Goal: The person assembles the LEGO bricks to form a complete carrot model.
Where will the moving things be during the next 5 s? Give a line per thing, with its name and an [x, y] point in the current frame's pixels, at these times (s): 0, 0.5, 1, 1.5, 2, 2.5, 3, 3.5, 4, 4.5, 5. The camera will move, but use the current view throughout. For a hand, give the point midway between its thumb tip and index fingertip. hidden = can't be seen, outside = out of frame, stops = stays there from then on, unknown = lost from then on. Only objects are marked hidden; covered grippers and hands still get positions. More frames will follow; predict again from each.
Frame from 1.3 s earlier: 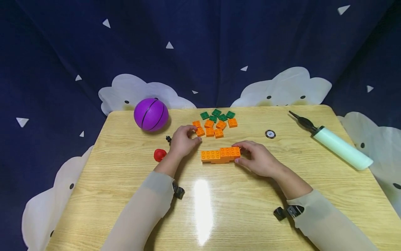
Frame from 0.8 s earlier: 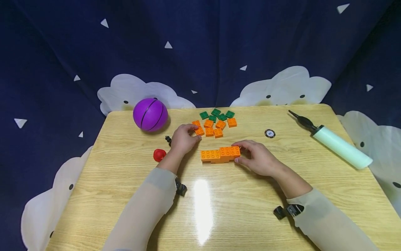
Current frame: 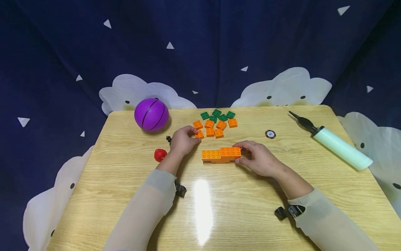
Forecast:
small orange square brick: [199, 135] [199, 137] [200, 140] [200, 142] [205, 147] [206, 152] stops
left hand: [200, 137] [200, 138] [200, 140] [202, 143] [207, 148] [208, 152] [209, 153] [210, 153] [209, 155] [210, 153] [207, 141]

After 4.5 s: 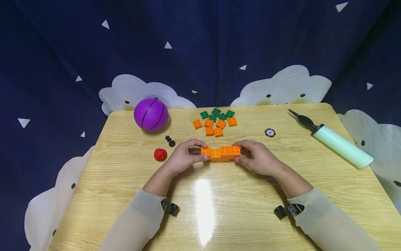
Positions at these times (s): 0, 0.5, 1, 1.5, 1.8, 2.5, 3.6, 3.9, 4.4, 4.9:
small orange square brick: [209, 131] [209, 131] [209, 131] [209, 131] [209, 132] [208, 135] [207, 136] [208, 136] [211, 139] [215, 145]
left hand: [209, 152] [206, 140] [208, 135] [211, 134] [211, 133] [209, 135] [209, 136] [209, 136] [212, 139] [216, 145]

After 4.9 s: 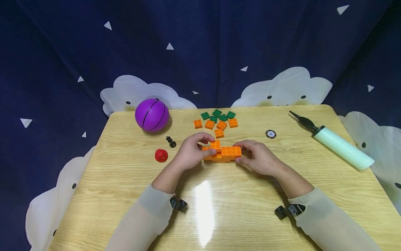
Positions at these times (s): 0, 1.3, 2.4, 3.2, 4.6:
left hand: [217, 146] [218, 152] [218, 152] [218, 148] [218, 134]

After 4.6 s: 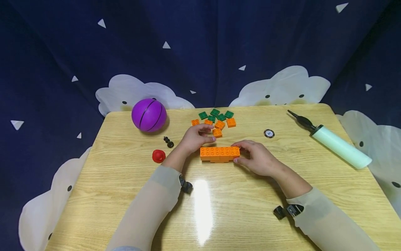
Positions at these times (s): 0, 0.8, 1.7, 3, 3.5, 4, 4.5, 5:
small orange square brick: [217, 133] [217, 133] [215, 133] [211, 137] [210, 140] [209, 146] [210, 149] [209, 149]
left hand: [216, 134] [218, 133] [215, 133] [212, 136] [211, 139] [210, 146] stops

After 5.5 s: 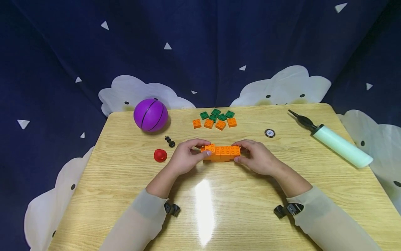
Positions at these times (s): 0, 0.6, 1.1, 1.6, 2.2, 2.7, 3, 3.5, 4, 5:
left hand: [213, 149] [213, 149] [213, 149] [211, 144] [206, 134] [202, 129] stops

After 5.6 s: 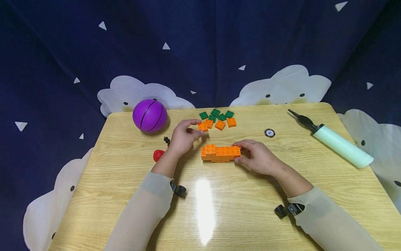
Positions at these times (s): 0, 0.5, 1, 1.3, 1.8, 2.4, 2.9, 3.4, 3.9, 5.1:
small orange square brick: [202, 128] [206, 130] [209, 134] [213, 137] [218, 143] [220, 147] stops
left hand: [204, 127] [206, 129] [211, 134] [214, 137] [220, 144] [222, 148] [222, 149] [222, 149] [223, 149] [212, 151]

